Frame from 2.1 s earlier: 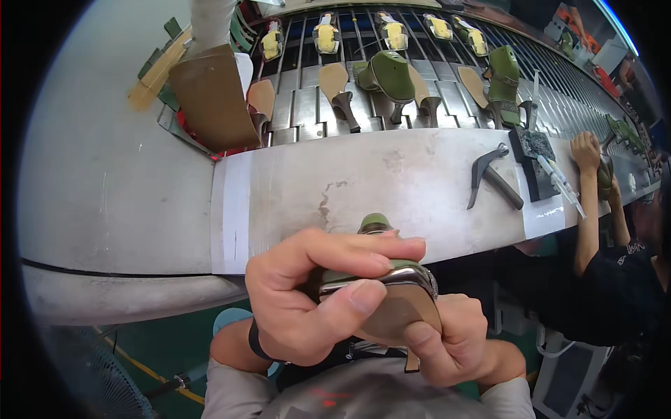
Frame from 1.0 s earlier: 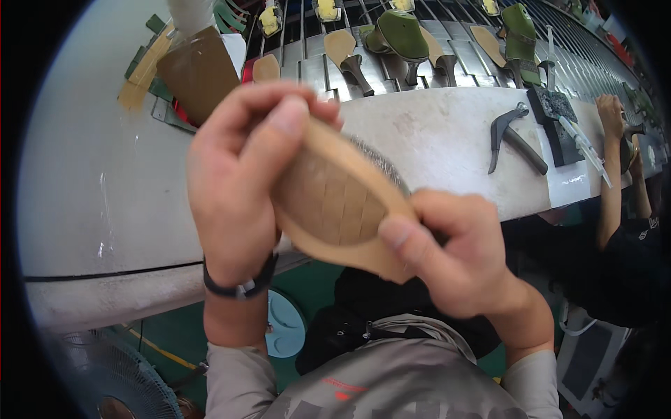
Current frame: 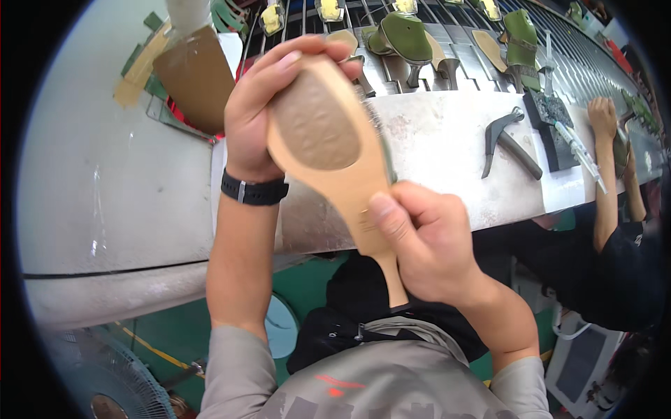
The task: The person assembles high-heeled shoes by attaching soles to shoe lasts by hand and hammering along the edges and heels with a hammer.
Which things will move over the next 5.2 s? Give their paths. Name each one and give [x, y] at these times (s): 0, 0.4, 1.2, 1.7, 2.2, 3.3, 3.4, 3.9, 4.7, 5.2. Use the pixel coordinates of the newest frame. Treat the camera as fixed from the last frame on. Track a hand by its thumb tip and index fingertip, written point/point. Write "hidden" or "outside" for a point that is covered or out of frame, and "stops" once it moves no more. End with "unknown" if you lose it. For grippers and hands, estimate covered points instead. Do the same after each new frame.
green high-heeled shoe on last with tan sole: [341, 162] [339, 177] [404, 203] [374, 187] [365, 187] [387, 185] [390, 183] [389, 186] [393, 187] [378, 173]
left hand: [280, 58]/[322, 36] [255, 82]/[297, 54] [367, 109]/[408, 142] [320, 126]/[396, 153] [321, 123]/[389, 148] [392, 99]/[403, 111] [390, 99]/[401, 109] [369, 103]/[400, 105] [375, 103]/[388, 101] [362, 224]/[360, 171]
right hand: [371, 197]/[374, 217] [367, 213]/[401, 183] [438, 241]/[450, 195] [396, 219]/[394, 193] [382, 202]/[382, 179] [370, 156]/[383, 155] [377, 156]/[385, 152] [386, 180]/[390, 154] [375, 144]/[385, 142] [402, 189]/[386, 140]

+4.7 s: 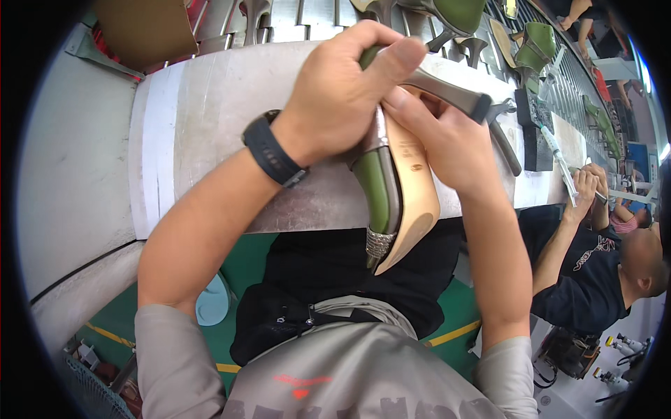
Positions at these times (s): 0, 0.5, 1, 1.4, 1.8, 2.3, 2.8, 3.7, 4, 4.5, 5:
green high-heeled shoe on last with tan sole: [396, 162] [373, 140] [369, 138] [367, 136] [379, 132] [378, 129] [375, 127] [374, 132] [387, 129] [409, 119] [402, 113]
black cobbler's hammer: [497, 126] [497, 126] [497, 126] [497, 126] [497, 126] [497, 126] [497, 126] [497, 126] [490, 125] [494, 167] [502, 126]
left hand: [414, 53]/[407, 54] [334, 199]/[354, 134] [347, 196]/[353, 131] [343, 198]/[353, 138] [333, 189]/[367, 109] [335, 193]/[367, 113] [348, 194]/[365, 118] [374, 167]/[371, 83] [375, 158]/[375, 84] [422, 144]/[442, 67] [407, 159]/[445, 78]
right hand: [384, 103]/[387, 102] [396, 163]/[398, 101] [369, 147]/[390, 93] [371, 160]/[384, 96] [382, 142]/[398, 89] [388, 143]/[396, 93] [388, 158]/[392, 95] [405, 155]/[409, 86] [496, 127]/[503, 104] [490, 142]/[491, 115] [492, 105]/[473, 92]

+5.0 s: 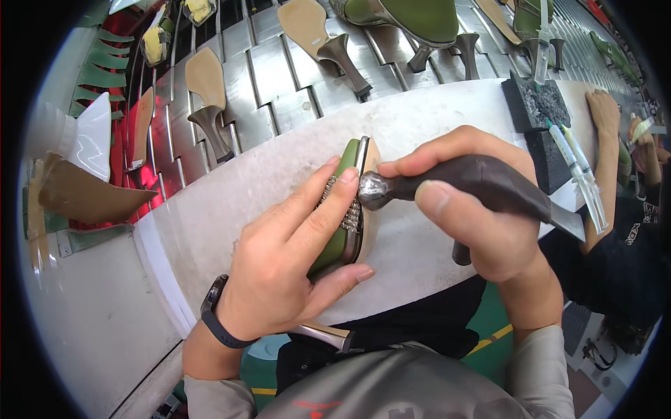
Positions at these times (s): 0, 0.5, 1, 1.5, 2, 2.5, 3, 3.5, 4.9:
green high-heeled shoe on last with tan sole: [325, 236] [318, 240] [310, 244] [302, 256] [291, 257] [289, 264] [290, 268] [284, 268] [273, 262]
black cobbler's hammer: [472, 189] [465, 220] [456, 160] [435, 282] [377, 336] [372, 345] [342, 351] [335, 357] [389, 323]
left hand: [356, 266]/[361, 170] [353, 274]/[346, 174] [349, 277]/[333, 165] [343, 265]/[310, 154] [299, 240]/[301, 155] [285, 229]/[289, 180] [291, 248]/[284, 221] [279, 241]/[278, 213] [316, 259]/[263, 198]
right hand: [431, 195]/[410, 167] [402, 235]/[400, 191] [401, 151]/[393, 134] [379, 274]/[375, 240] [342, 311]/[347, 293] [329, 320]/[325, 304] [314, 334]/[300, 316] [300, 337]/[285, 324] [335, 316]/[330, 292]

